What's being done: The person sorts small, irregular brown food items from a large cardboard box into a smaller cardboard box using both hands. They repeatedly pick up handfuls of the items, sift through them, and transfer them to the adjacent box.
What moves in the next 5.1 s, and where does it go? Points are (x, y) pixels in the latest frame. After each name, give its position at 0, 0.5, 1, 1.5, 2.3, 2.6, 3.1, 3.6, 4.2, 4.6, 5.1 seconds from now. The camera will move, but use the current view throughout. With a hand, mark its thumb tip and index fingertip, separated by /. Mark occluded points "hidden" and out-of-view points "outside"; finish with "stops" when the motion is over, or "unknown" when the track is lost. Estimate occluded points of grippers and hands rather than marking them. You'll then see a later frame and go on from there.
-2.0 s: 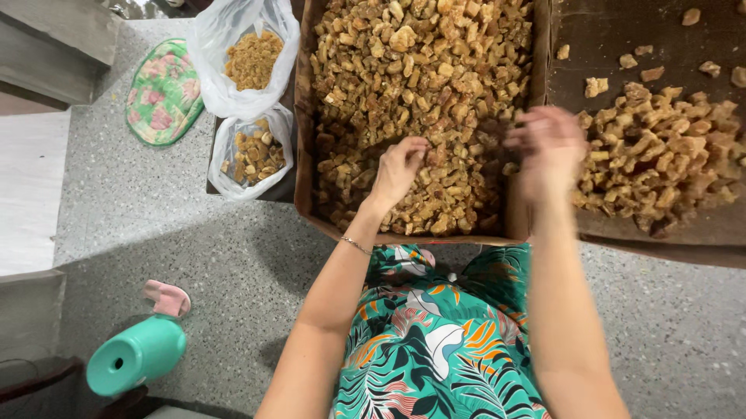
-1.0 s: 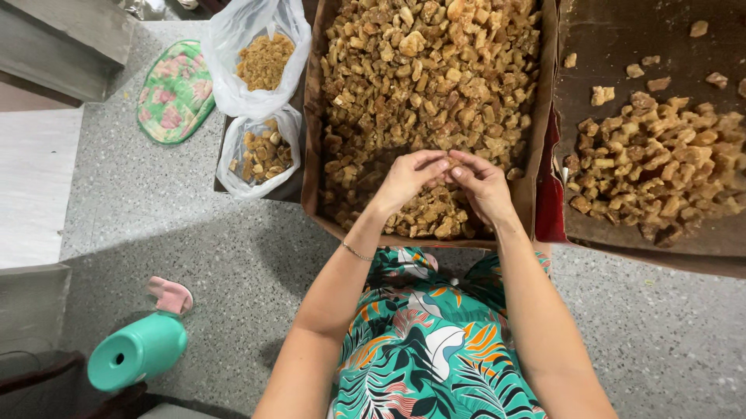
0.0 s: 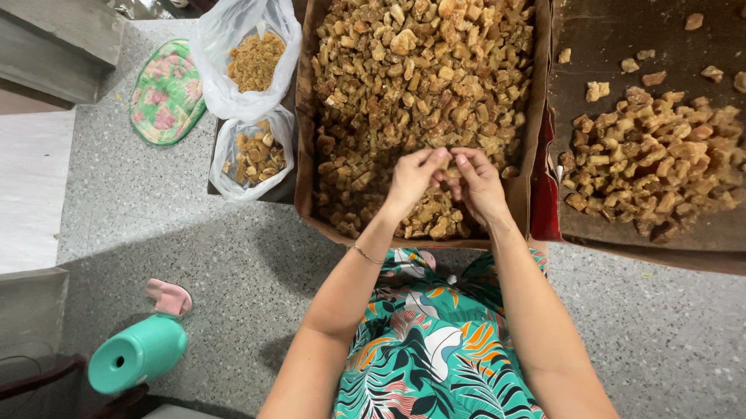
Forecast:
handful of brown food pieces: (452, 171) (474, 167) (490, 172) (454, 176) (475, 167) (474, 170) (485, 157) (462, 170) (460, 168) (476, 161) (483, 162)
left hand: (442, 155)/(447, 160) (454, 150)/(464, 133) (432, 172)/(435, 168) (436, 160)/(439, 161) (451, 170)/(457, 159) (466, 161)/(482, 139) (430, 215)/(430, 186) (427, 156)/(431, 147) (440, 149)/(445, 128) (431, 153)/(441, 133) (420, 200)/(421, 183)
right hand: (463, 158)/(454, 155) (505, 140)/(471, 144) (505, 144)/(490, 144) (458, 161)/(448, 162) (490, 146)/(472, 143) (494, 136)/(467, 141) (509, 133)/(492, 129) (497, 141)/(461, 138) (489, 141)/(458, 138) (512, 138)/(475, 131) (519, 141)/(490, 135)

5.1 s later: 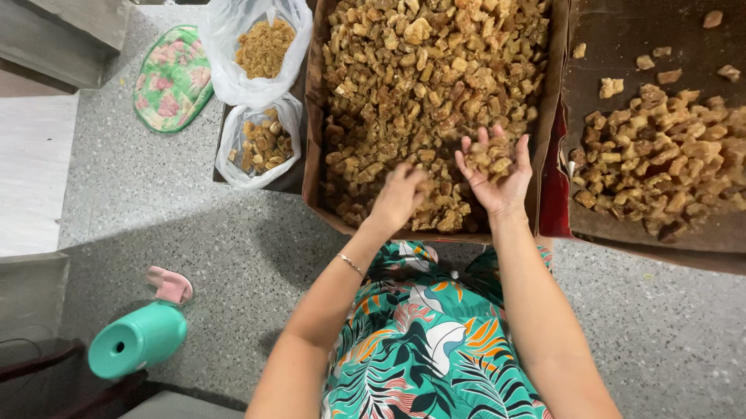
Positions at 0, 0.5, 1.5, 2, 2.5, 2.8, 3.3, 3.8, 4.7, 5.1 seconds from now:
handful of brown food pieces: (490, 158) (470, 161) (471, 160) (476, 159) (479, 161) (520, 157) (714, 133) hidden hidden hidden
left hand: (425, 195)/(426, 178) (455, 158)/(463, 136) (443, 135)/(455, 129) (451, 145)/(462, 131) (451, 141)/(460, 128) (398, 182)/(399, 169) (353, 165)/(341, 142) (380, 173)/(363, 154) (446, 171)/(447, 150) (441, 163)/(444, 159)
right hand: (527, 137)/(498, 130) (509, 136)/(472, 131) (501, 139)/(470, 128) (505, 140)/(477, 126) (509, 136)/(478, 131) (557, 134)/(531, 137) outside (494, 130)/(484, 128) (506, 132)/(465, 125) (501, 131)/(475, 143)

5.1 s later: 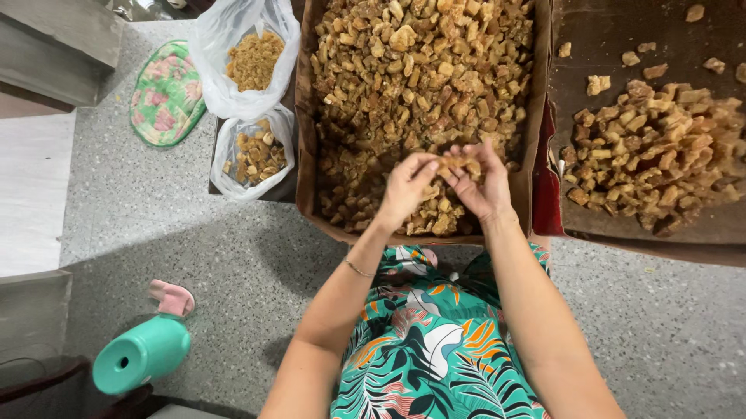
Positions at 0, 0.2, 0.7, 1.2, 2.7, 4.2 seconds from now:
handful of brown food pieces: (462, 166) (444, 165) (439, 162) (442, 166) (450, 166) (445, 172)
left hand: (434, 168)/(437, 164) (431, 162)/(430, 153) (421, 156)/(426, 153) (440, 169)/(437, 153) (438, 160)/(441, 148) (438, 155)/(436, 138)
right hand: (491, 135)/(466, 147) (453, 155)/(439, 155) (442, 170)/(439, 154) (443, 168)/(436, 154) (463, 152)/(442, 146) (446, 159)/(443, 163)

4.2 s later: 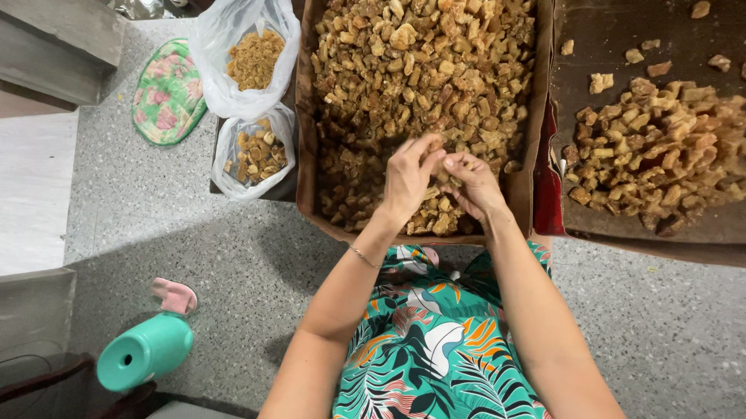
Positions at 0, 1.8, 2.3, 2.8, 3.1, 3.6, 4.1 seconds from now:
left hand: (440, 154)/(437, 137) (446, 191)/(426, 140) (422, 198)/(423, 161) (455, 161)/(461, 146) (436, 136)/(444, 131) (441, 155)/(451, 113) (463, 185)/(472, 161)

